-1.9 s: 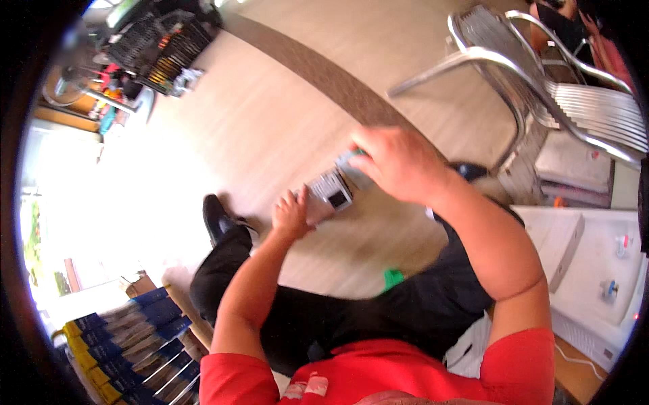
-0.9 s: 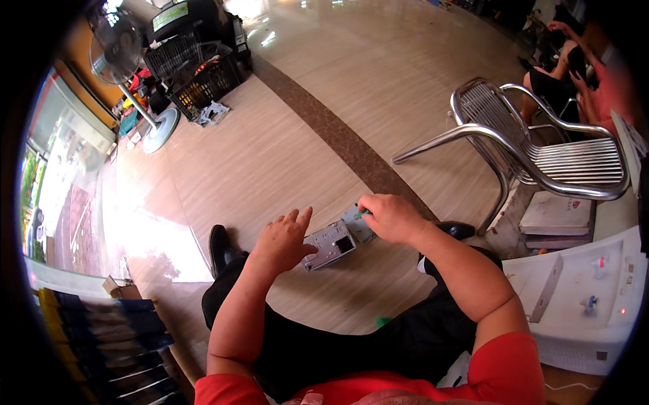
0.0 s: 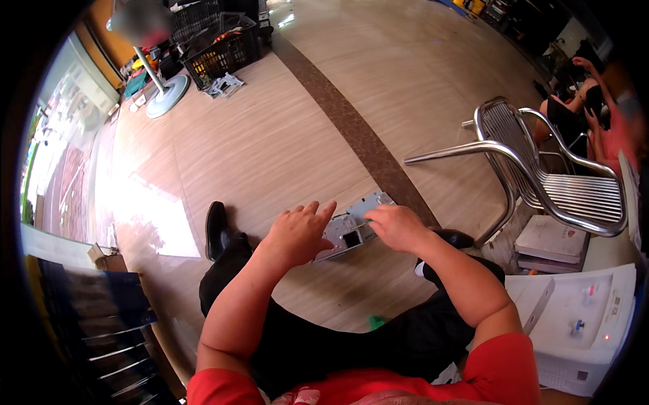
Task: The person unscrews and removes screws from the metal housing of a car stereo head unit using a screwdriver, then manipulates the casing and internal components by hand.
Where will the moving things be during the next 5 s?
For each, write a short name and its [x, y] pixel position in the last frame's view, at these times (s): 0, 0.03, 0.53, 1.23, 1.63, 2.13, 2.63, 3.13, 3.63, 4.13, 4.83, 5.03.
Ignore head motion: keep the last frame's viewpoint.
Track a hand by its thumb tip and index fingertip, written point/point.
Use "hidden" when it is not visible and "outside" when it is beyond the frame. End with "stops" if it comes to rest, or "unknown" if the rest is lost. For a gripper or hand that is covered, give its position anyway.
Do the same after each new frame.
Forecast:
left hand: [329, 246]/[330, 204] [328, 246]/[330, 204] [329, 246]/[330, 207] [330, 249]/[332, 208] [331, 249]/[332, 209] [329, 249]/[331, 209] [328, 249]/[332, 211] [329, 250]/[332, 213] [332, 251]/[335, 214] [333, 251]/[336, 214] [331, 264]/[337, 230] [344, 292]/[353, 271]

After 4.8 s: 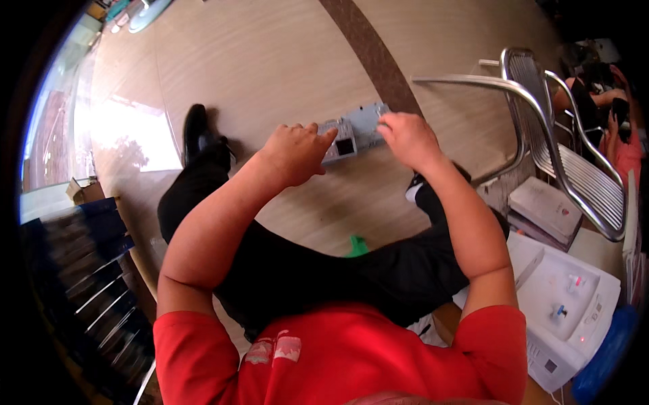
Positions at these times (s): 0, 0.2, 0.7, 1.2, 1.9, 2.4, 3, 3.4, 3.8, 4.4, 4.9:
green-handled screwdriver: [379, 124] [371, 133] [346, 140] [344, 140] [343, 139] [342, 141] hidden hidden hidden hidden hidden
left hand: [319, 172]/[330, 133] [330, 207]/[343, 183] [348, 215]/[356, 201] [354, 214]/[362, 197] [353, 213]/[360, 199] [354, 214]/[361, 199] [349, 216]/[354, 202] [320, 193]/[314, 177] [321, 152]/[314, 146] [335, 154]/[329, 147] [320, 150]/[319, 147]
right hand: [381, 131]/[382, 125] [376, 135]/[376, 130] [351, 142]/[352, 137] [347, 138]/[355, 138] [345, 143]/[351, 140] [348, 145]/[354, 145] [343, 146]/[343, 144] [334, 146]/[342, 143] [328, 144]/[329, 145] [333, 144]/[340, 142] [328, 142]/[332, 142]

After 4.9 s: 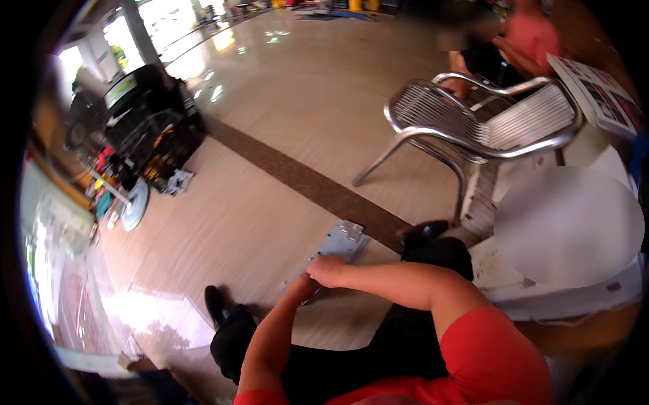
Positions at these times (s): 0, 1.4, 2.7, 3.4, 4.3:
left hand: [318, 284]/[317, 282] [316, 284]/[315, 282] [319, 282]/[317, 281] [316, 281]/[316, 280] [330, 277]/[327, 273]

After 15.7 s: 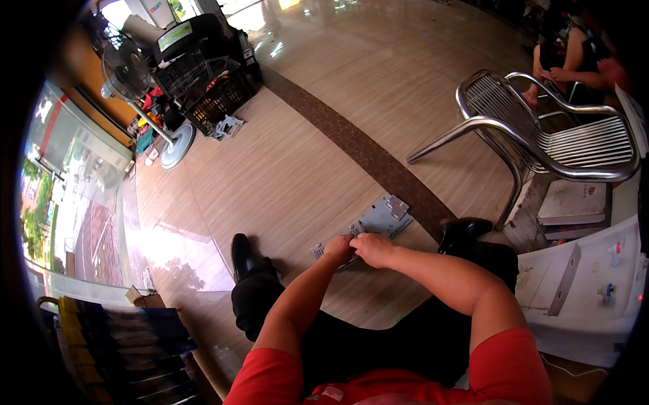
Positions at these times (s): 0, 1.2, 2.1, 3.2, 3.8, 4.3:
green-handled screwdriver: hidden [359, 236] [362, 211] [352, 193] [358, 197] [374, 185]
small screw: hidden hidden hidden [330, 189] [342, 193] [351, 188]
left hand: [354, 246]/[352, 241] [345, 244]/[344, 239] [331, 205]/[329, 208] [326, 190]/[331, 193] [338, 195]/[350, 200] [347, 190]/[356, 200]
right hand: [357, 251]/[357, 248] [365, 238]/[364, 238] [368, 217]/[370, 210] [335, 192]/[337, 187] [346, 194]/[348, 190] [353, 190]/[358, 188]

